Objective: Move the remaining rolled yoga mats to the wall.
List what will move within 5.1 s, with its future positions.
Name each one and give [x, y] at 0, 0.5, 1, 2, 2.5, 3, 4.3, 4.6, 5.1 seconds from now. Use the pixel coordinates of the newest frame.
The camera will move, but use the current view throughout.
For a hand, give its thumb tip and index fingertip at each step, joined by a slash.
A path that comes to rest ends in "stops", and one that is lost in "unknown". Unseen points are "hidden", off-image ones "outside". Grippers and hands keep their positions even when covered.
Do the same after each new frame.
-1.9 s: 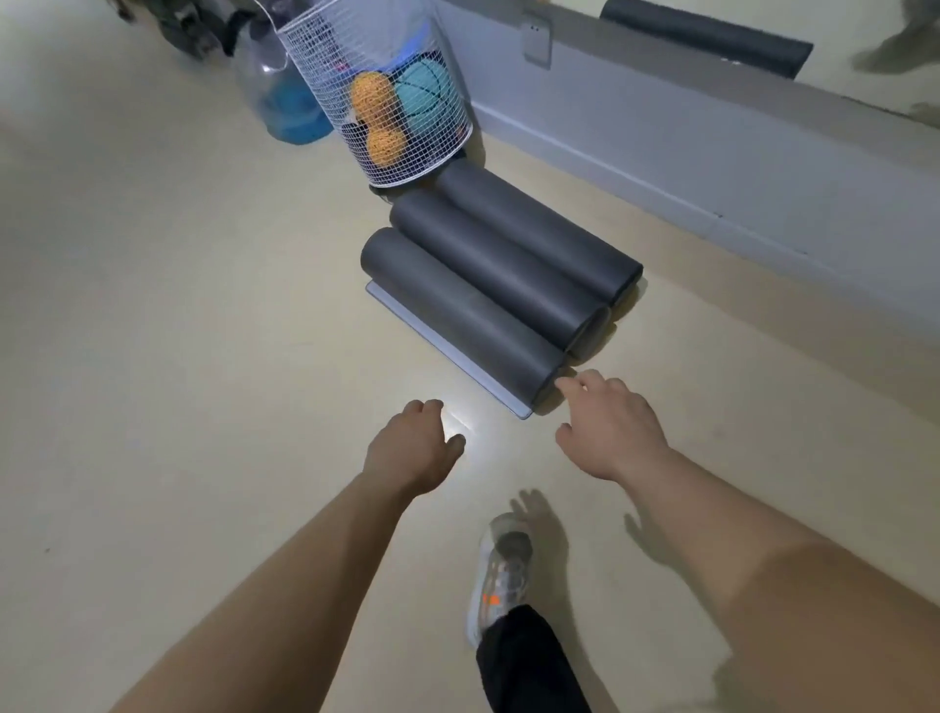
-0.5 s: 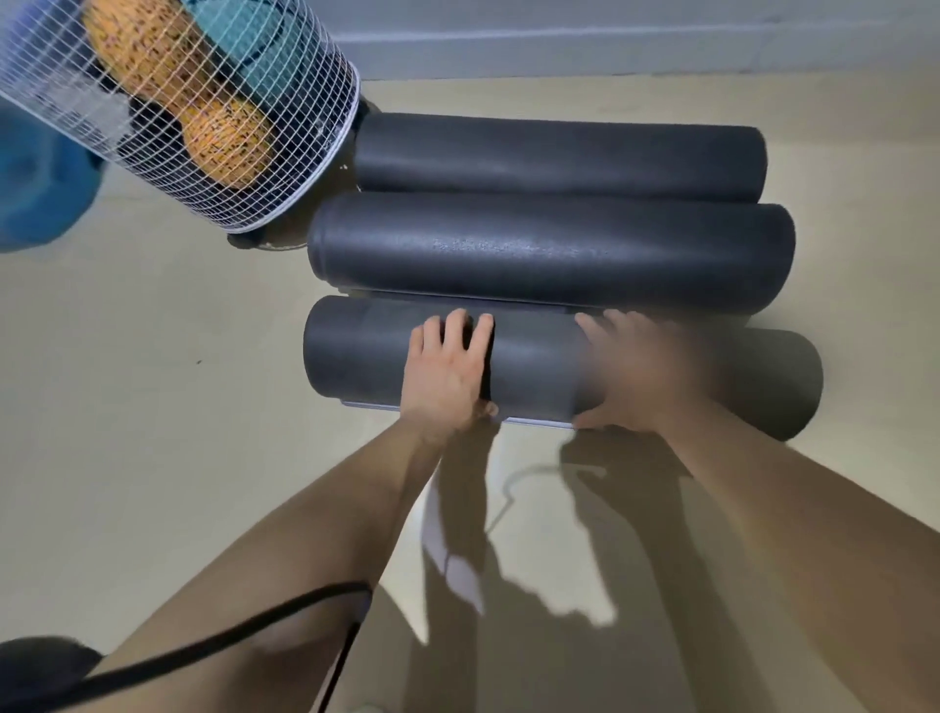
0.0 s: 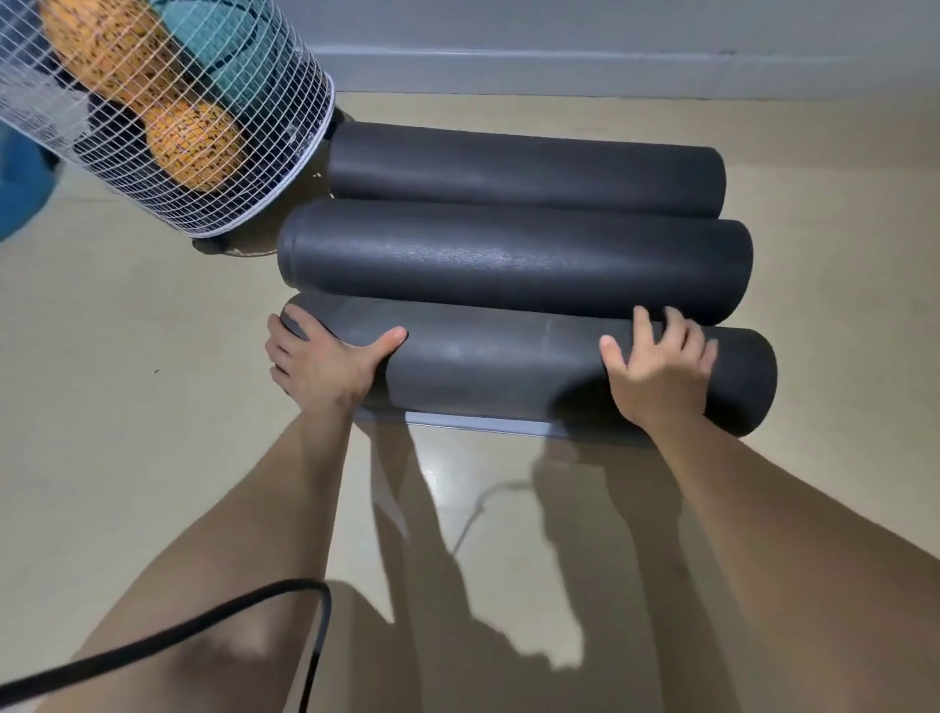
rolled dark gray yoga mat: [521, 366] [526, 367] [525, 363] [459, 487] outside hidden outside outside outside
left hand: [401, 327]/[293, 315] [383, 328]/[279, 324] [380, 337]/[288, 316] [420, 429]/[401, 433] outside unknown
right hand: [602, 336]/[646, 315] [682, 351]/[775, 360] [541, 381]/[567, 314] [424, 507]/[463, 422] outside unknown

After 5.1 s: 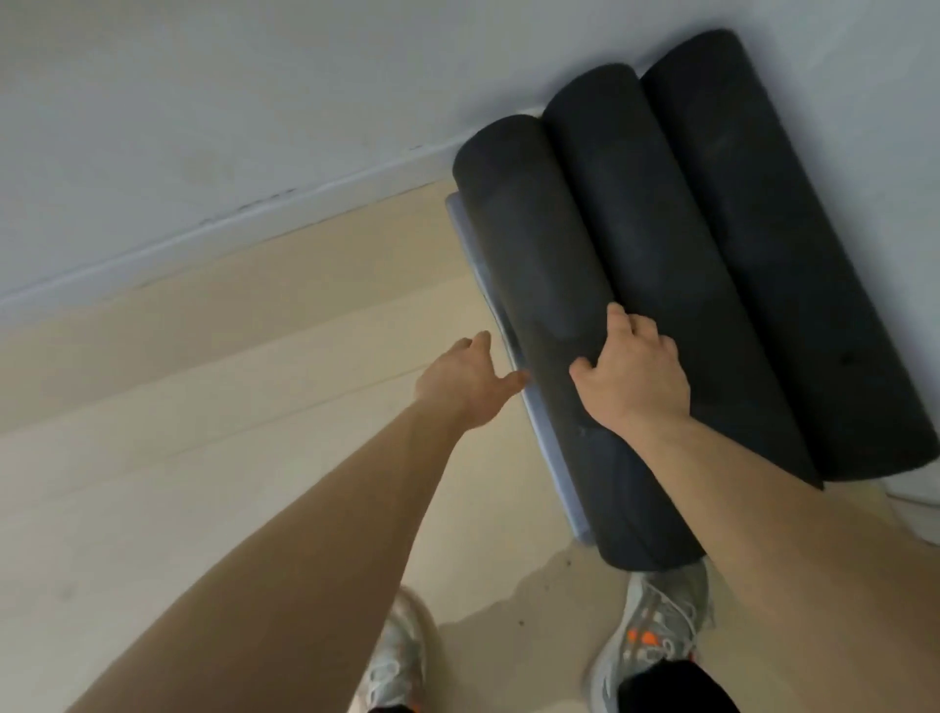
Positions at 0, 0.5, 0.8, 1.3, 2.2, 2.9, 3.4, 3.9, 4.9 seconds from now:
rolled dark gray yoga mat: [576, 341] [559, 309] [559, 309] hidden hidden hidden hidden hidden hidden
left hand: [528, 367]/[483, 334] outside outside outside outside outside outside outside outside
right hand: [580, 355]/[617, 300] [32, 694]/[110, 546] outside outside outside outside outside outside outside

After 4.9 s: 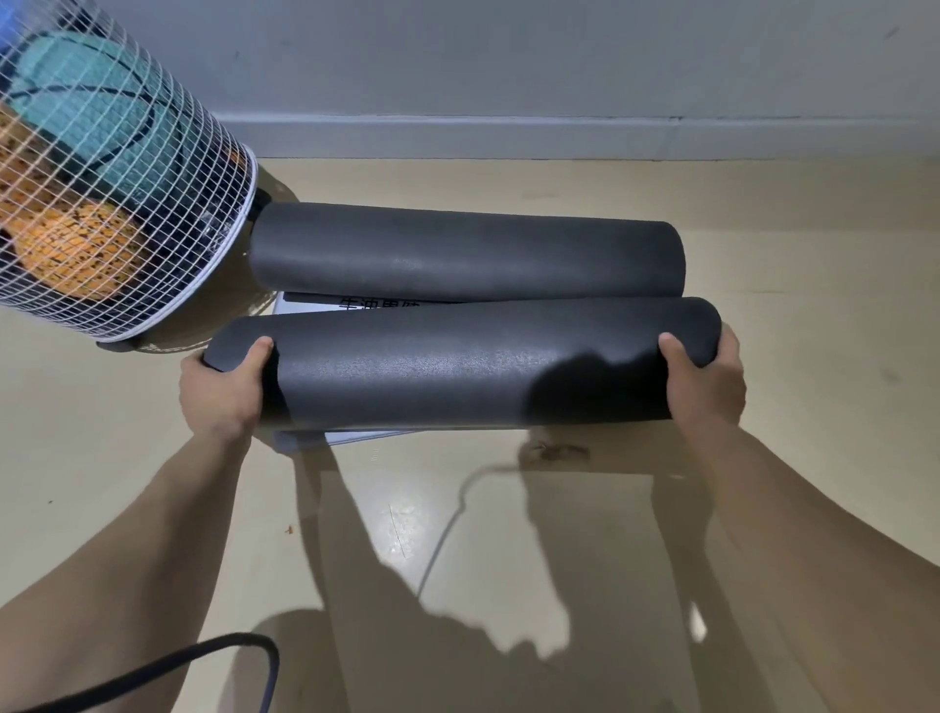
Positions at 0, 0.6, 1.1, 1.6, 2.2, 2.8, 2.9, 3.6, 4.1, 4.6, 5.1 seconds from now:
rolled dark gray yoga mat: [464, 366] [480, 378] [472, 413] [471, 421] [468, 405] [446, 426] [439, 427] [448, 412] [424, 434] [430, 370] [402, 426]
left hand: [262, 338]/[221, 353] [272, 352]/[231, 382] [250, 376]/[201, 422] [214, 400]/[172, 449] [222, 409]/[188, 405] [208, 398]/[151, 400] [212, 400]/[154, 400] [357, 406]/[369, 442] [320, 451]/[341, 475] [396, 511]/[392, 481] [275, 522]/[303, 491]
right hand: [671, 335]/[707, 321] [666, 351]/[689, 368] [667, 373]/[704, 398] [657, 358]/[698, 374] [664, 379]/[670, 343] [631, 395]/[672, 378] [571, 385]/[609, 312] [451, 477]/[422, 367] [419, 490]/[396, 375] [394, 385]/[368, 317] [380, 496]/[360, 367]

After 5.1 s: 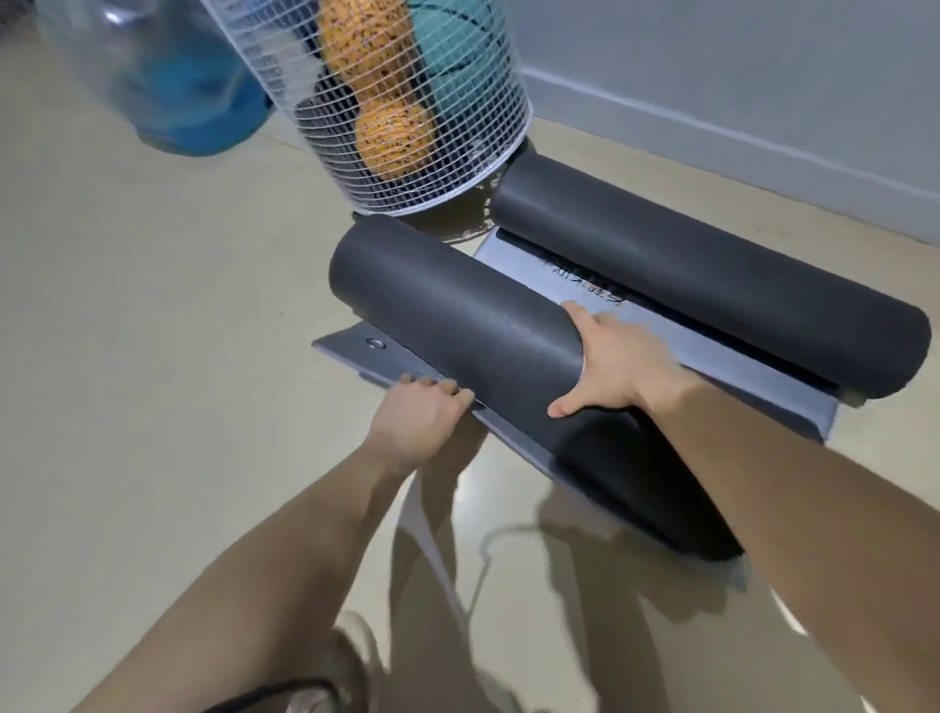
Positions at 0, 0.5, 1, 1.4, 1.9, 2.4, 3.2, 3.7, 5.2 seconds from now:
rolled dark gray yoga mat: [558, 379] [353, 493] [311, 515] [254, 558] [217, 650] [286, 701] [306, 701] [275, 710] [375, 636]
left hand: [442, 401]/[467, 390] [245, 435]/[277, 409] [277, 601]/[262, 615] [193, 669]/[174, 626] outside outside outside outside [385, 684]/[390, 654]
right hand: [545, 419]/[565, 311] [314, 508]/[424, 447] [277, 533]/[387, 446] [199, 612]/[326, 542] [227, 674]/[151, 546] outside/[253, 626] outside/[260, 641] outside/[244, 685] [279, 663]/[343, 515]

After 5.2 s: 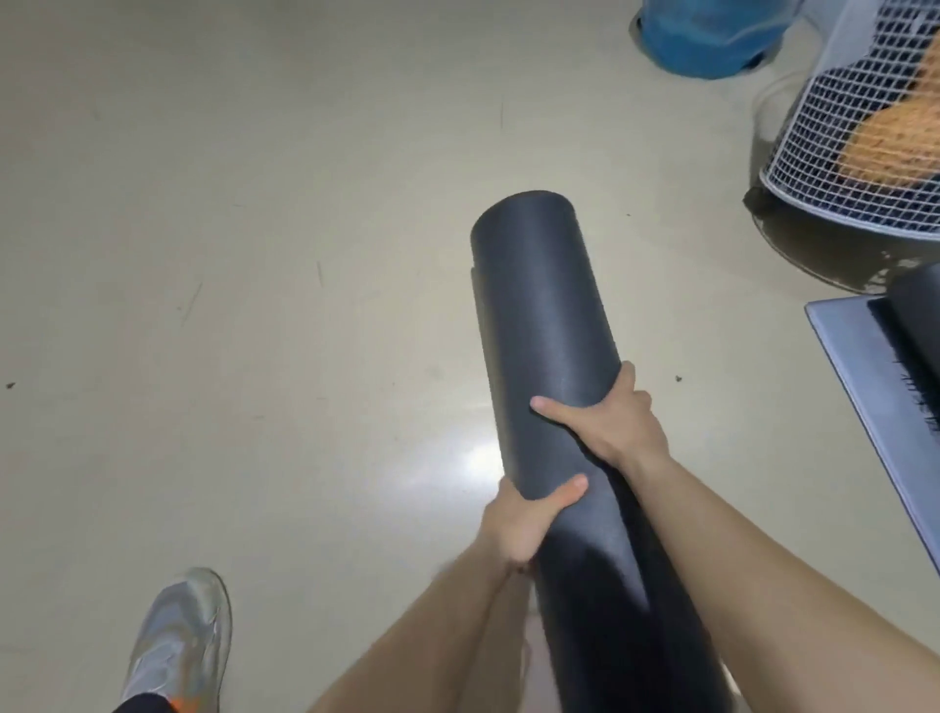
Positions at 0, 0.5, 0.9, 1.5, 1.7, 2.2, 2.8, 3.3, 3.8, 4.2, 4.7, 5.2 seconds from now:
rolled dark gray yoga mat: [580, 456] [623, 412] [597, 407] [597, 416] [604, 419] [592, 469] [670, 550] hidden hidden hidden hidden outside
left hand: [592, 482]/[553, 482] [528, 295]/[471, 232] [493, 283]/[442, 253] [487, 303]/[435, 253] [486, 303]/[407, 293] [567, 394]/[546, 424] [904, 634]/[747, 503] unknown
right hand: [533, 400]/[609, 369] [597, 394]/[643, 352] [770, 531]/[898, 623] [620, 490]/[729, 437] [592, 448]/[656, 365] [606, 461]/[618, 438] outside/[929, 601] unknown

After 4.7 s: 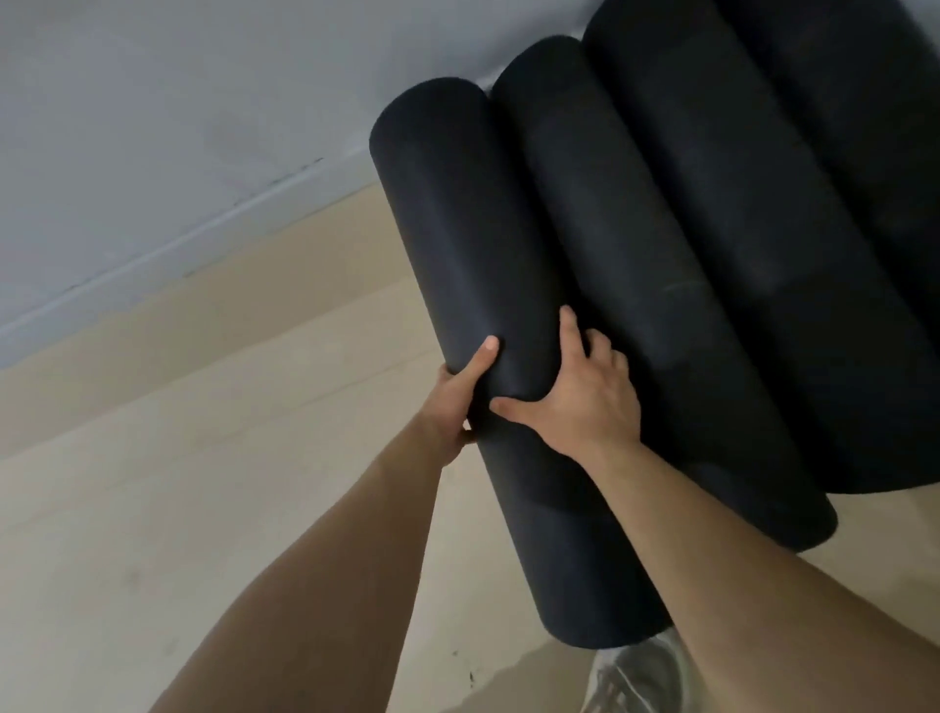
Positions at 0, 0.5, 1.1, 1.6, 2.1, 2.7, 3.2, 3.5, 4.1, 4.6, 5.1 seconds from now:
rolled dark gray yoga mat: [517, 360] [512, 331] [542, 304] [542, 304] hidden hidden hidden hidden hidden hidden hidden
left hand: [502, 336]/[483, 353] [496, 302]/[461, 333] [184, 469]/[184, 427] outside outside outside outside outside outside outside outside
right hand: [491, 399]/[572, 302] [491, 353]/[556, 267] [302, 468]/[381, 382] outside outside outside outside outside outside outside outside

